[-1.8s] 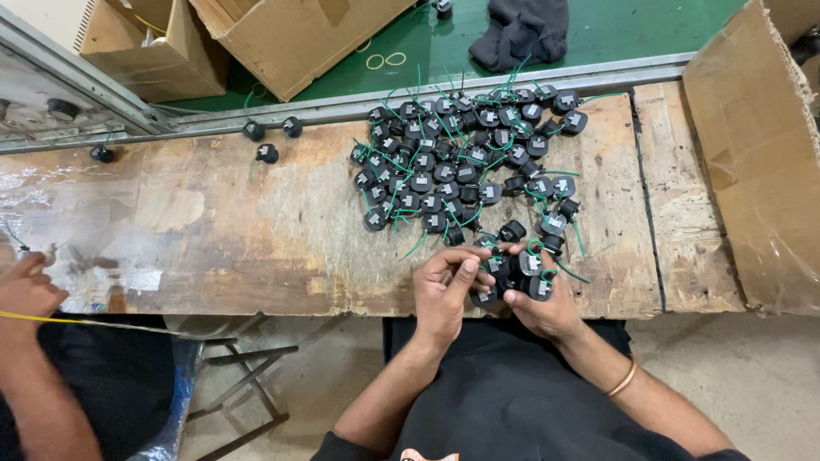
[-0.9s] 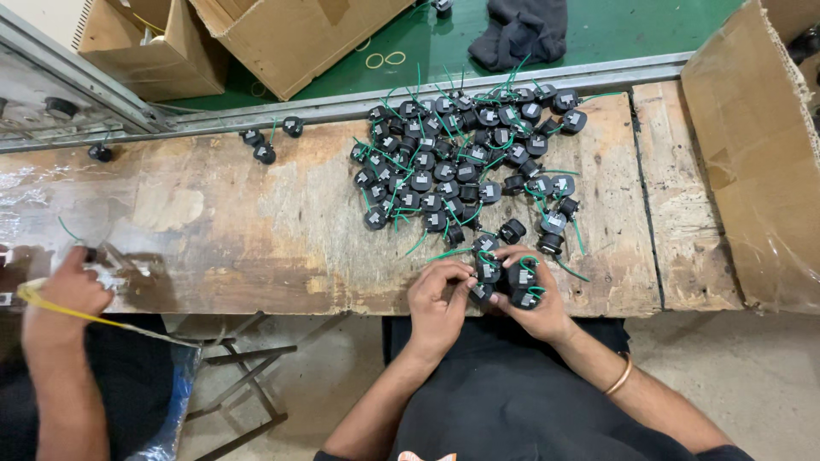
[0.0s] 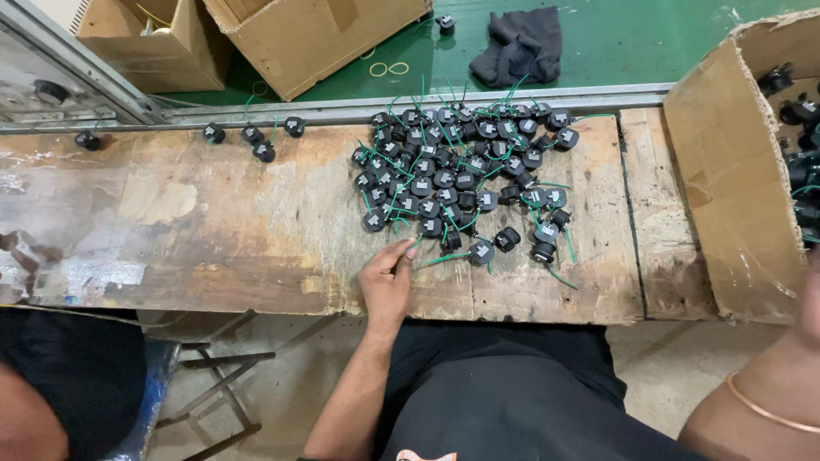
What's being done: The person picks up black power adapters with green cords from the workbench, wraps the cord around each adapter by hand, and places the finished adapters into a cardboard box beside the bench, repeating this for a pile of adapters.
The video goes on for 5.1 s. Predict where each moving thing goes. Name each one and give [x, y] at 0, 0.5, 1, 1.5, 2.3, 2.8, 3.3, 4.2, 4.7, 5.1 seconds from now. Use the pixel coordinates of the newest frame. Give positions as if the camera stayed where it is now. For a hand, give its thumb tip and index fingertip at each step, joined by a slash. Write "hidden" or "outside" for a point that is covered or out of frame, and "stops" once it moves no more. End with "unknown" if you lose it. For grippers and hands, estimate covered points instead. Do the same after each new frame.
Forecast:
black adapter with green cord: [430, 227] [385, 250] [491, 298] [481, 315] hidden hidden hidden hidden hidden hidden
black adapter with green cord: [451, 239] [451, 239] [451, 239] [451, 239] [479, 306] [475, 317] [493, 303] hidden hidden hidden
black adapter with green cord: [451, 213] [451, 213] [451, 213] [451, 213] [451, 213] [451, 213] [451, 213] [478, 304] [510, 306] [513, 304]
black adapter with green cord: [446, 196] [446, 196] [446, 196] [446, 196] [446, 196] [446, 196] [446, 196] [446, 196] [442, 206] [495, 287]
left hand: [412, 251]/[409, 238] [367, 256]/[361, 244] [470, 287]/[472, 281] [445, 297]/[432, 297] [465, 286]/[471, 280] [470, 305]/[451, 301] [429, 235]/[433, 221] [479, 291]/[463, 286] [427, 202]/[438, 192] [488, 265]/[488, 257]
right hand: [817, 266]/outside [617, 238]/[635, 207] [468, 313]/[469, 288] [467, 328]/[463, 308] [467, 324]/[463, 282] [464, 324]/[464, 306] [477, 314]/[467, 308] [471, 315]/[473, 289] [477, 322]/[490, 301] [475, 312]/[478, 273]

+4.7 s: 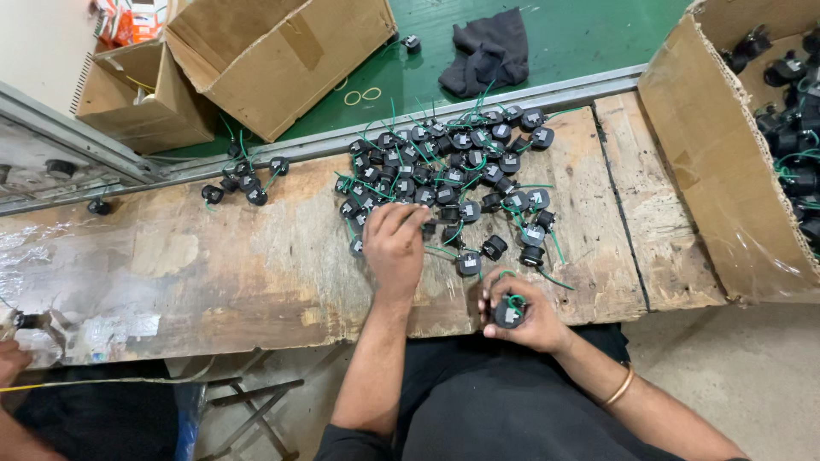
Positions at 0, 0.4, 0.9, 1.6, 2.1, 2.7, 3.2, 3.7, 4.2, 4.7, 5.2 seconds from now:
black adapter with green cord: [509, 314] [514, 310] [504, 319] [545, 285] [534, 287] [541, 286] [544, 278] [537, 286] hidden hidden hidden
black adapter with green cord: [428, 223] [492, 296] [488, 306] [526, 268] [511, 276] [517, 274] [526, 264] [518, 271] hidden hidden hidden
black adapter with green cord: [469, 262] [469, 262] [469, 262] [451, 260] [492, 300] [494, 299] [507, 276] [501, 283] hidden hidden hidden
black adapter with green cord: [411, 235] [411, 235] [411, 235] [411, 235] [411, 235] [411, 235] [434, 273] [492, 308] [479, 305] [524, 294] [483, 308]
black adapter with green cord: [359, 246] [359, 246] [359, 246] [359, 246] [359, 246] [359, 246] [359, 246] [359, 246] [359, 246] [359, 246] [362, 263]
left hand: [416, 220]/[425, 208] [483, 274]/[480, 267] [481, 297]/[462, 298] [447, 254]/[429, 240] [482, 287]/[479, 280] [443, 267]/[422, 255] [428, 270]/[421, 253] [484, 285]/[482, 271] [480, 293]/[461, 291] [375, 274]/[373, 249] [360, 261]/[346, 248]
right hand: [482, 333]/[493, 309] [481, 322]/[479, 282] [479, 317]/[480, 290] [520, 289]/[513, 256] [508, 299]/[498, 265] [512, 300]/[502, 274] [527, 283]/[512, 251] [509, 305]/[504, 261] [489, 310]/[500, 275] [540, 274]/[521, 248] [501, 292]/[486, 258]

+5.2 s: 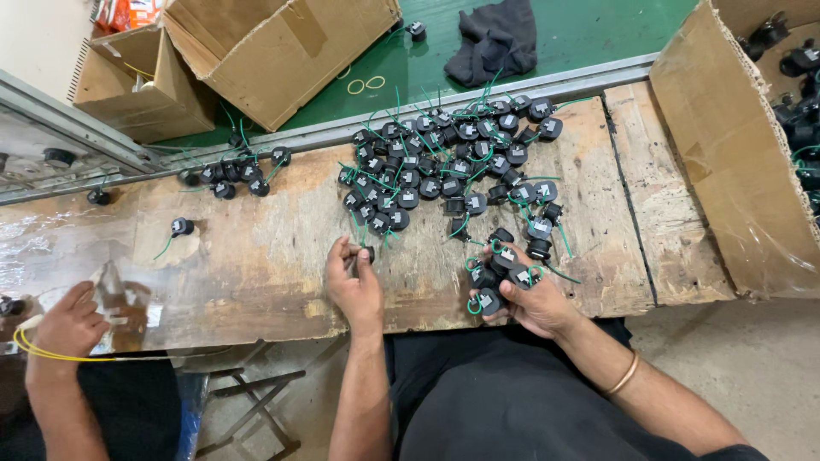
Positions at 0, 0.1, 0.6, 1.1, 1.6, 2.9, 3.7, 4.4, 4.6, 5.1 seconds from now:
black adapter with green cord: [365, 255] [375, 258] [493, 282] [499, 258] [502, 264] hidden hidden hidden hidden hidden
left hand: [363, 253]/[348, 239] [361, 252]/[360, 241] [482, 265]/[488, 267] [475, 290]/[472, 284] [418, 287]/[402, 281] [384, 258]/[360, 226] stops
right hand: [506, 285]/[490, 251] [507, 282]/[488, 248] [500, 290]/[488, 242] [484, 298]/[499, 244] [478, 309]/[487, 254] outside [797, 150]/[804, 127] [800, 138]/outside [818, 127]/outside outside

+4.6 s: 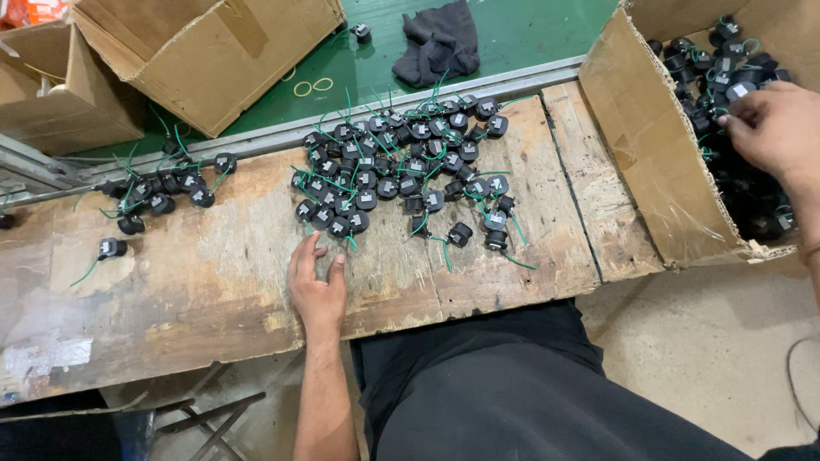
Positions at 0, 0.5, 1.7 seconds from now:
left hand: [341, 259]/[316, 233] [340, 258]/[316, 234] [481, 311]/[474, 299]
right hand: [713, 118]/[728, 115] [725, 129]/[716, 125] [481, 325]/[477, 276]

